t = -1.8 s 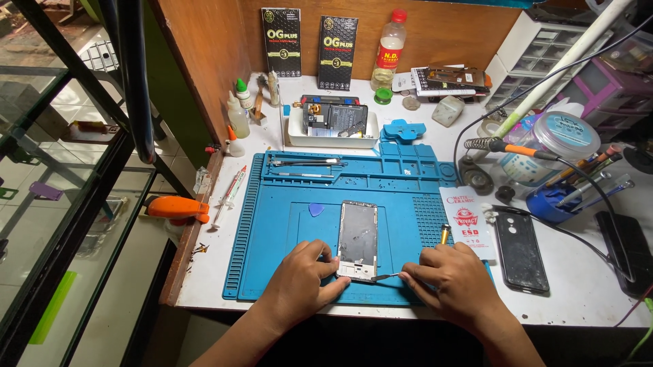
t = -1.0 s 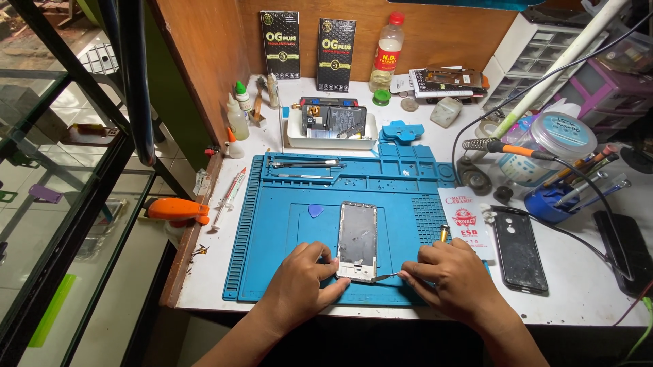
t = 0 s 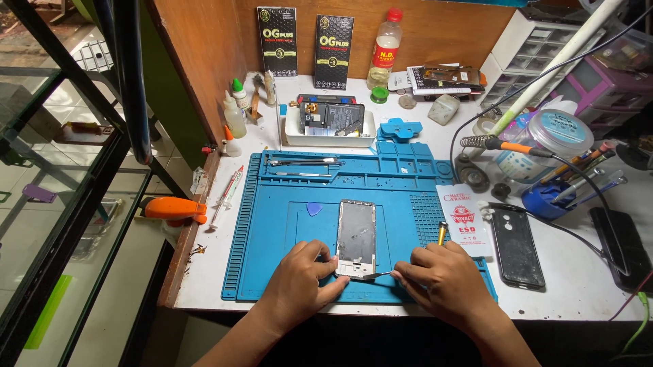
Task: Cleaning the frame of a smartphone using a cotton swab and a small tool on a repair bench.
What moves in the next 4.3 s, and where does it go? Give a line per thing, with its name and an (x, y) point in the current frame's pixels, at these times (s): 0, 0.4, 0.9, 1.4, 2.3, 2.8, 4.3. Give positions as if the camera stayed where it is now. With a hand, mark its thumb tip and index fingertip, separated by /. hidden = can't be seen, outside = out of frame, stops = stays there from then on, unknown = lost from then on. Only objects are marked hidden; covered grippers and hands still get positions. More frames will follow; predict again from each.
thin metal scraper tool: (388, 273) (393, 274) (388, 275) (389, 274) (377, 273) (384, 274) (371, 273)
right hand: (395, 275)/(401, 275) (402, 276)/(406, 275) (394, 277)/(403, 276) (398, 276)/(404, 274) (383, 274)/(394, 274) (393, 276)/(401, 275) (380, 272)/(390, 274)

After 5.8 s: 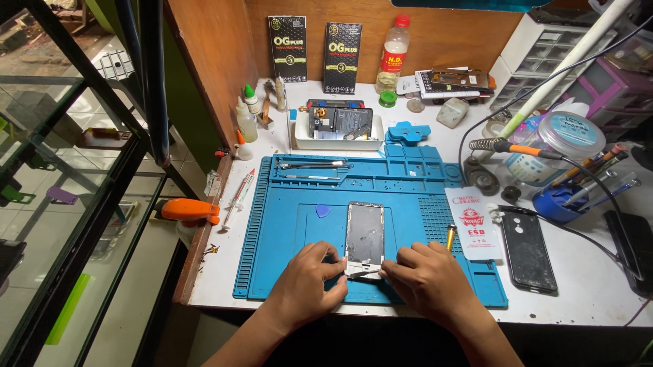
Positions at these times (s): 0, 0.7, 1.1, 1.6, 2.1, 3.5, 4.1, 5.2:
thin metal scraper tool: (375, 271) (382, 271) (403, 257) (412, 246) (413, 246) (400, 272) (391, 273) (398, 274)
left hand: (346, 278)/(349, 263) (347, 278)/(350, 263) (345, 278)/(348, 258) (350, 277)/(346, 287) (369, 281)/(370, 284) (323, 304)/(318, 303) (365, 283)/(363, 281) (365, 283)/(366, 280)
right hand: (383, 272)/(390, 272) (390, 271)/(394, 267) (405, 262)/(397, 253) (417, 255)/(410, 240) (417, 255)/(410, 240) (406, 270)/(412, 267) (397, 272)/(407, 269) (401, 272)/(419, 273)

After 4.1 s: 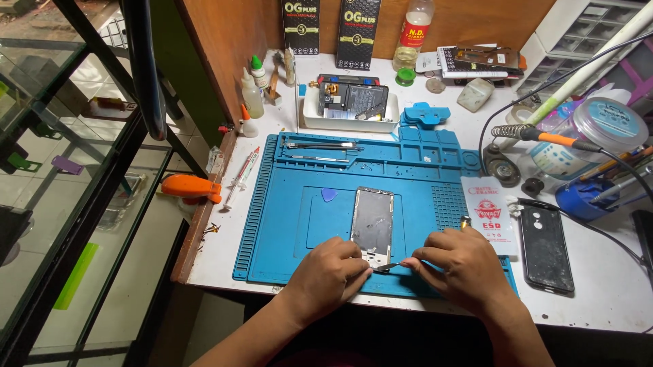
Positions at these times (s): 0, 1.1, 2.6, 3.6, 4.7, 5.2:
thin metal scraper tool: (398, 264) (405, 265) (403, 265) (418, 259) (408, 259) (405, 258)
left hand: (369, 272)/(367, 270) (369, 272)/(371, 269) (368, 273)/(370, 268) (372, 274)/(374, 272) (357, 271)/(352, 268) (363, 269)/(358, 267)
right hand: (404, 263)/(415, 261) (408, 263)/(428, 265) (407, 263)/(423, 264) (426, 262)/(427, 258) (410, 258)/(430, 260) (409, 254)/(429, 256)

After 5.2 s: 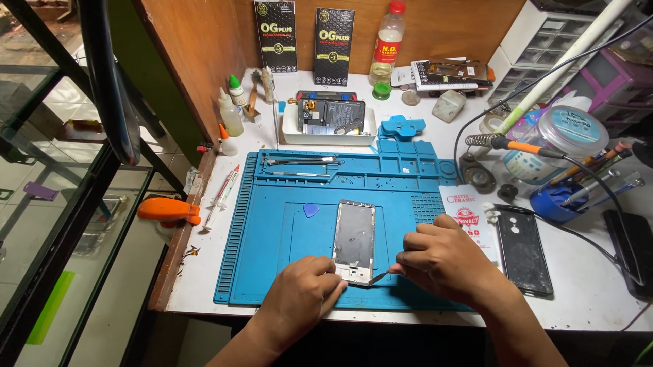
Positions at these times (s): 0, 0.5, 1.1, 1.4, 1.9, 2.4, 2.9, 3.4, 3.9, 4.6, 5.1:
thin metal scraper tool: (387, 272) (386, 270) (389, 267) (385, 270) (391, 271) (398, 266) (417, 259) (422, 258) (423, 259) (422, 260) (413, 265)
left hand: (346, 285)/(341, 284) (345, 284)/(341, 283) (344, 285)/(342, 283) (346, 286)/(341, 282) (346, 285)/(341, 283) (345, 287)/(336, 287) (364, 292)/(357, 301) (385, 288)/(364, 295) (369, 283)/(363, 288) (357, 282)/(361, 276) (350, 287)/(353, 280)
right hand: (391, 268)/(410, 269) (389, 267)/(409, 264) (394, 263)/(404, 263) (389, 266)/(403, 265) (393, 267)/(408, 266) (406, 267)/(406, 265) (424, 265)/(421, 253) (431, 264)/(425, 252) (429, 267)/(427, 252) (428, 267)/(426, 254) (420, 272)/(417, 258)

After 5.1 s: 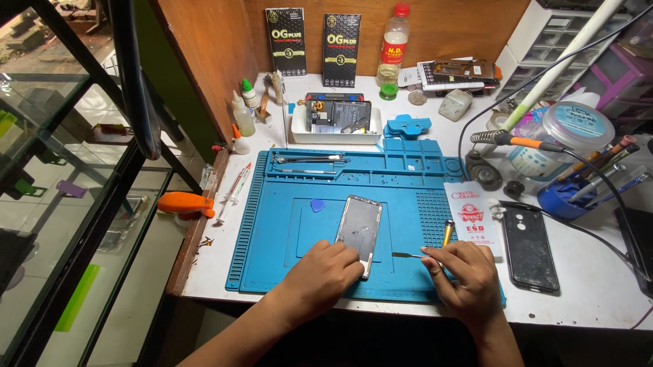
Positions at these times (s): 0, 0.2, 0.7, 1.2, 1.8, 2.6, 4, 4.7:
smartphone frame: (356, 236) (356, 240) (353, 240) (377, 253) stops
thin metal scraper tool: (418, 257) (418, 256) (418, 254) (382, 273) (377, 272) stops
left hand: (357, 279)/(360, 271) (340, 282)/(350, 273) (346, 281)/(331, 232) (345, 290)/(348, 236) (346, 271)/(342, 232) stops
right hand: (425, 263)/(423, 250) (426, 262)/(423, 249) (426, 261)/(425, 248) (388, 274)/(389, 268) (387, 267)/(387, 265) (383, 267)/(387, 263) (379, 268)/(381, 265) (379, 268)/(381, 265)

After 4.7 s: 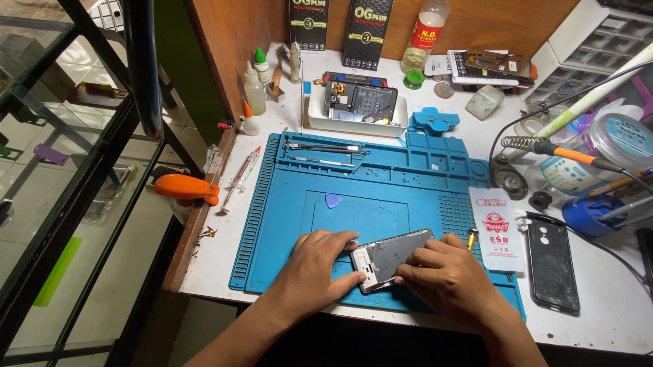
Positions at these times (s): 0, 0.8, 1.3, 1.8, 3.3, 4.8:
thin metal scraper tool: (390, 282) (387, 283) (388, 284) (394, 296) (408, 282) (364, 230)
left hand: (362, 278)/(357, 235) (361, 278)/(357, 236) (360, 279)/(357, 238) (370, 295)/(370, 272) (285, 258)/(283, 266) (359, 279)/(356, 201)
right hand: (397, 278)/(399, 275) (393, 276)/(397, 274) (393, 279)/(396, 278) (405, 286)/(399, 272) (409, 292)/(416, 258) (370, 228)/(381, 229)

